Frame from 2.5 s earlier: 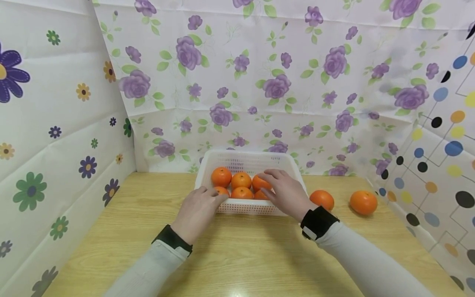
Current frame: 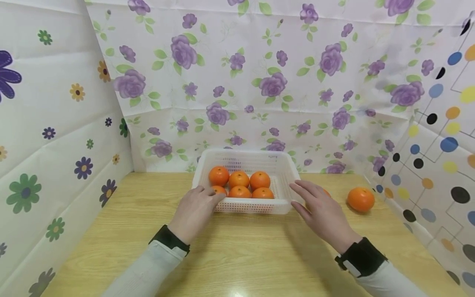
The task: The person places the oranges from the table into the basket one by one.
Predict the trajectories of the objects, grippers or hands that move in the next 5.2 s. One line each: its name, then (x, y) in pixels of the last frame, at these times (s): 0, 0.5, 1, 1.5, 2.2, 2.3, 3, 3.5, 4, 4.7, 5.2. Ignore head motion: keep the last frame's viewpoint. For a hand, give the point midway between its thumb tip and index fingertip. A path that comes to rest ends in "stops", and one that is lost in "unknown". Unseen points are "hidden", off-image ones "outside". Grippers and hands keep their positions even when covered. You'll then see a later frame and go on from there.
right hand: (288, 194) (294, 195) (302, 195) (308, 195) (314, 193) (314, 193) (315, 190) (315, 189) (312, 187) (309, 186) (307, 185)

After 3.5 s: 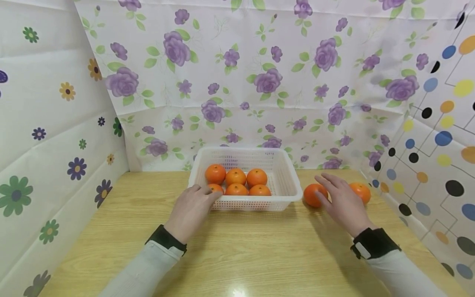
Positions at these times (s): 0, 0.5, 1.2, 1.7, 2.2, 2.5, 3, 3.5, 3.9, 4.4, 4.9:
right hand: (311, 185) (308, 183) (306, 182) (304, 182) stops

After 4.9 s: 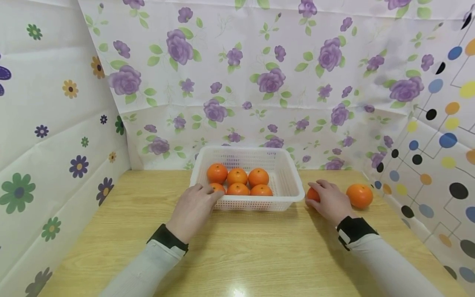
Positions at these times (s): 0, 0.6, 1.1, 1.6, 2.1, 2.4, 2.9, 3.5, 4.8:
round orange: (317, 196) (317, 197) (316, 198) (316, 198) (316, 200) (317, 200) (317, 201) (318, 204) (315, 208)
right hand: (303, 192) (304, 192) (303, 193) (302, 194) (304, 196) (304, 197) (304, 198) (305, 200) (303, 204)

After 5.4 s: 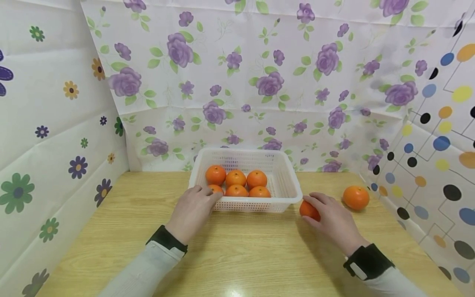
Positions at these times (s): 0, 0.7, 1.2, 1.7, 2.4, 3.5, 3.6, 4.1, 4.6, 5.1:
round orange: (311, 210) (313, 208) (316, 205) (316, 200) (312, 193) (296, 180) (294, 179) (289, 175) (284, 172) (282, 169)
right hand: (300, 205) (301, 205) (304, 201) (303, 198) (299, 192) (283, 179) (282, 178) (277, 173) (273, 171) (270, 168)

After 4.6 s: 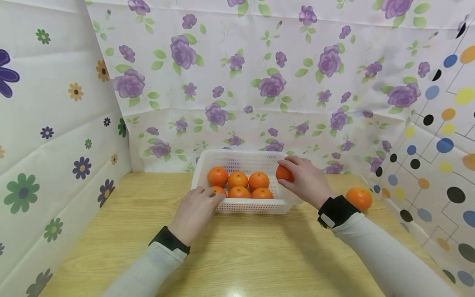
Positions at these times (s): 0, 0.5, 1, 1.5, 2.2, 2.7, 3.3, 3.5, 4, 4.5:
round orange: (286, 173) (284, 170) (281, 169) (278, 166) (275, 164) (273, 163) (274, 160) (273, 160) stops
right hand: (275, 172) (272, 169) (270, 167) (267, 165) (264, 163) (263, 161) (264, 160) (263, 159) (263, 160) (261, 162)

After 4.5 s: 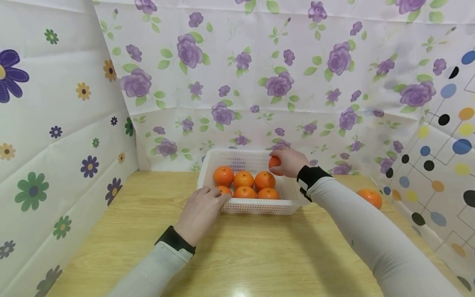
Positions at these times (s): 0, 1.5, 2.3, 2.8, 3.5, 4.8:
right hand: (267, 162) (275, 164) (275, 165) (273, 167) (272, 170) (278, 176)

